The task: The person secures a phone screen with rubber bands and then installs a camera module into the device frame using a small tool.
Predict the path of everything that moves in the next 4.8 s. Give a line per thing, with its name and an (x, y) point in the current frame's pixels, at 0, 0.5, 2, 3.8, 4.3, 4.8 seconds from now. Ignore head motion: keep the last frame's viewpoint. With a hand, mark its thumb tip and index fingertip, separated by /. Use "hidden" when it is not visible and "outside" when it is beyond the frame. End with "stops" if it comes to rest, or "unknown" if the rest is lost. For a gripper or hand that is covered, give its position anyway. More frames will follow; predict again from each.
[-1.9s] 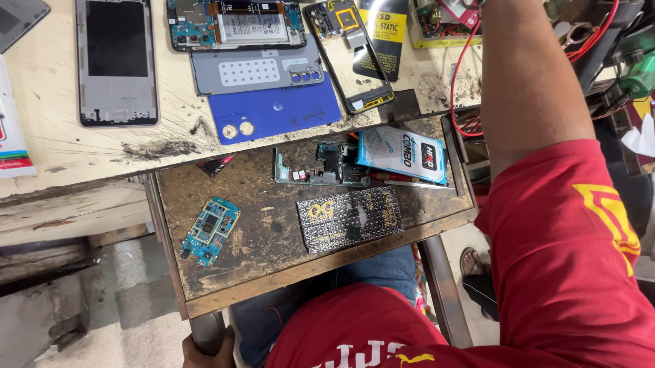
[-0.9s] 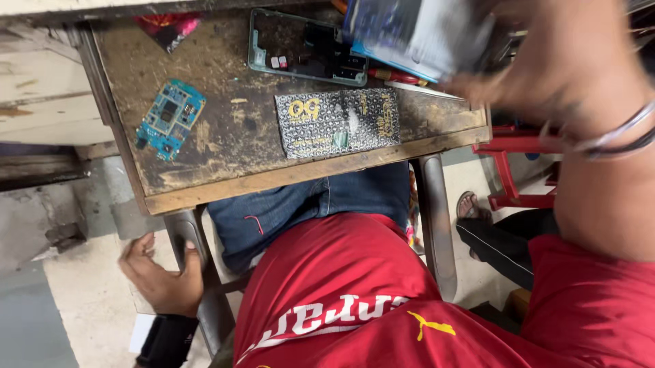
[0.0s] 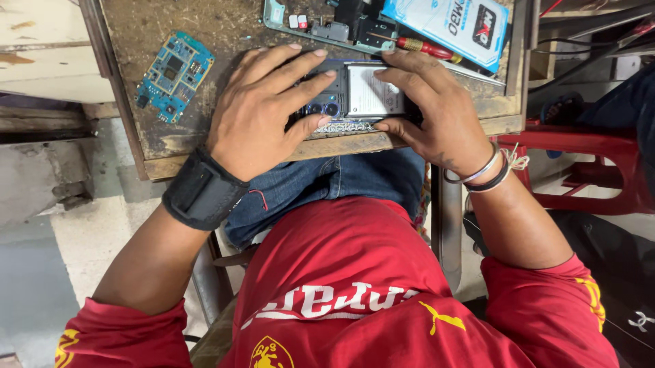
opened dark blue phone with exposed battery: (356, 92) (354, 88) (360, 87) (362, 92) (343, 83) (362, 85)
left hand: (325, 123)/(329, 75) (320, 120)/(330, 81) (302, 106)/(304, 81) unknown
right hand: (375, 129)/(380, 74) (372, 127)/(371, 91) (339, 128)/(320, 101) (338, 133)/(324, 110) (343, 131)/(327, 107) (357, 125)/(337, 101)

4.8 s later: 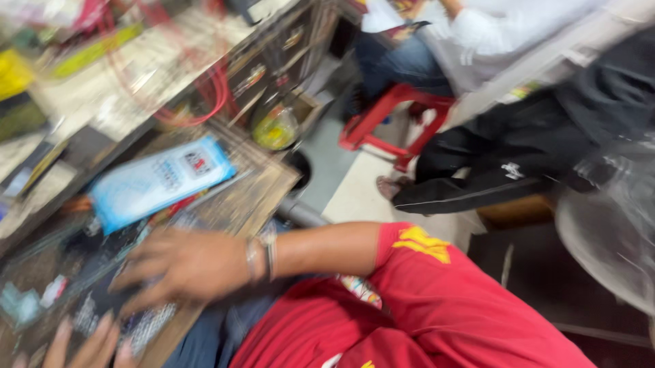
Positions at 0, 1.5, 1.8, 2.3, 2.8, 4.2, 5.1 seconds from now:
opened dark blue phone with exposed battery: (138, 281) (142, 280) (139, 285) (142, 289) (136, 296) (166, 277) (170, 286)
right hand: (166, 306)/(125, 314) (164, 311)/(128, 316) (158, 316)/(129, 318) (154, 322)/(125, 325) (146, 330)/(128, 321) (168, 324)/(134, 321) (159, 327)/(128, 315)

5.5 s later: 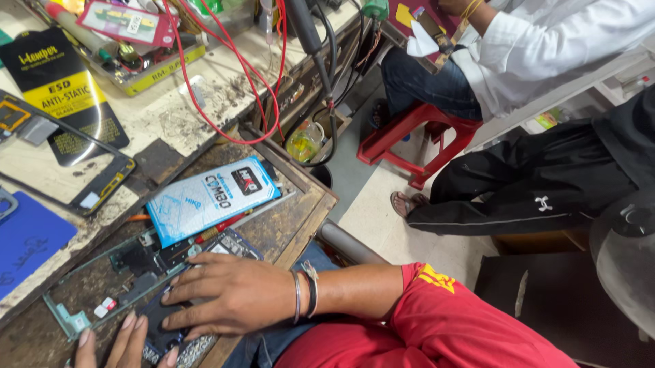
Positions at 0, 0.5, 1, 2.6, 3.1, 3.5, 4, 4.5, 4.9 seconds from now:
opened dark blue phone with exposed battery: (194, 291) (192, 298) (193, 293) (194, 290) (213, 252) (209, 265) (178, 309) (171, 310) (169, 307)
left hand: (170, 345)/(140, 322) (159, 354)/(134, 331) (159, 355)/(130, 334) (145, 353)/(129, 330) unknown
right hand: (196, 340)/(168, 326) (187, 323)/(172, 273) (193, 339)/(178, 320) (200, 335)/(184, 318) (208, 299)/(185, 280) (202, 319)/(176, 304) (203, 291)/(196, 271) (184, 343)/(169, 342) (179, 346)/(157, 351)

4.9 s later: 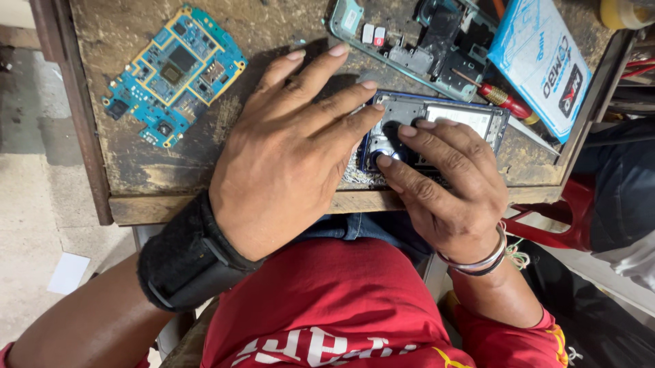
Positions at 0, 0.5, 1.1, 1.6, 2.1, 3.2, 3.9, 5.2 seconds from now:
opened dark blue phone with exposed battery: (434, 135) (436, 132) (438, 131) (441, 131) (441, 131) (447, 133) (439, 142) (450, 141)
blue and white HIKO Combo packet: (540, 61) (540, 61) (540, 61) (540, 61) (540, 61) (540, 61) (540, 61) outside
left hand: (352, 146)/(372, 108) (356, 152)/(382, 117) (366, 158)/(387, 106) (363, 165)/(387, 112) (376, 176)/(384, 109) (368, 172)/(390, 115) (374, 183)/(394, 114) (379, 192)/(396, 111)
right hand: (383, 171)/(386, 159) (387, 167)/(383, 148) (376, 176)/(377, 155) (378, 174)/(386, 150) (376, 176)/(419, 104) (377, 172)/(411, 107) (459, 144)/(496, 111) (630, 126)/outside

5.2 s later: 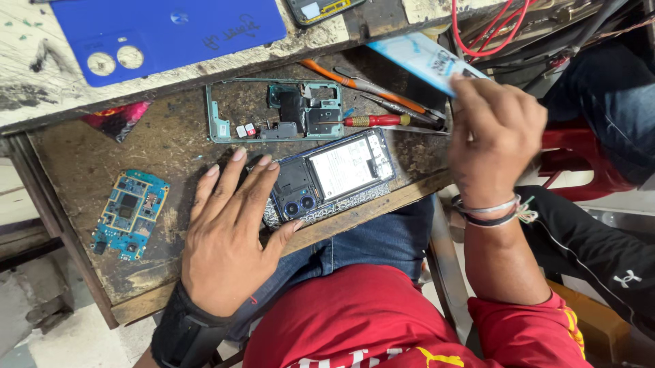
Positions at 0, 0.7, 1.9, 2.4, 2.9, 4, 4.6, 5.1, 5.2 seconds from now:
blue and white HIKO Combo packet: (430, 61) (421, 79) stops
silver precision screwdriver: (370, 89) (434, 114) (437, 174) (365, 164) (369, 178) (353, 188) (352, 193) (349, 198) (349, 199)
left hand: (295, 223)/(271, 164) (293, 222)/(269, 163) (289, 211)/(301, 187) (290, 211)/(301, 187) (292, 210)/(302, 185) (290, 222)/(291, 206) (279, 215)/(291, 210) (282, 213)/(288, 207) (283, 214)/(288, 205)
right hand: (457, 104)/(451, 79) (441, 122)/(453, 115) (429, 178)/(495, 150) (353, 179)/(405, 143) (358, 184)/(405, 151) (348, 195)/(395, 158) (349, 196)/(399, 167) (345, 199)/(393, 182) (345, 200)/(393, 183)

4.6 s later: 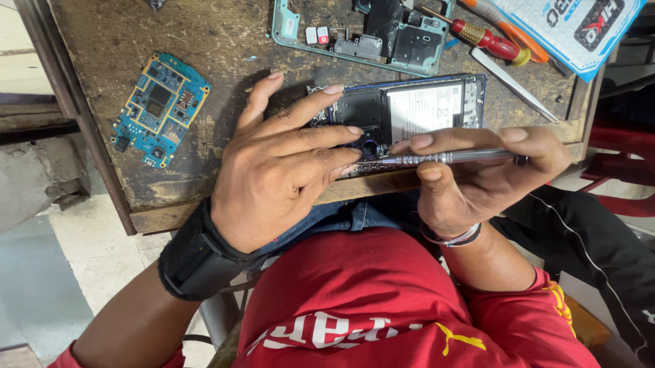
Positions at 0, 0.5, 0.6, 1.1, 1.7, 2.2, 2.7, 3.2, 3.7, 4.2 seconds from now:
silver precision screwdriver: (442, 157) (435, 163) (434, 164) (448, 163) (462, 159) (446, 170) hidden hidden hidden hidden
left hand: (336, 165)/(353, 162) (339, 163)/(349, 158) (341, 164)/(350, 155) (349, 183)/(361, 133) (348, 173)/(365, 152) (348, 172)/(365, 154) (342, 179)/(350, 159) (319, 165)/(326, 135) (335, 173)/(342, 161) (363, 165)/(368, 152)
right hand: (431, 161)/(513, 137) (422, 162)/(496, 154) (421, 164)/(495, 156) (434, 165)/(519, 151) (436, 165)/(528, 141) (421, 170)/(483, 146) (413, 192)/(419, 177) (423, 187)/(407, 169) (404, 142)/(410, 110) (417, 132)/(443, 78)

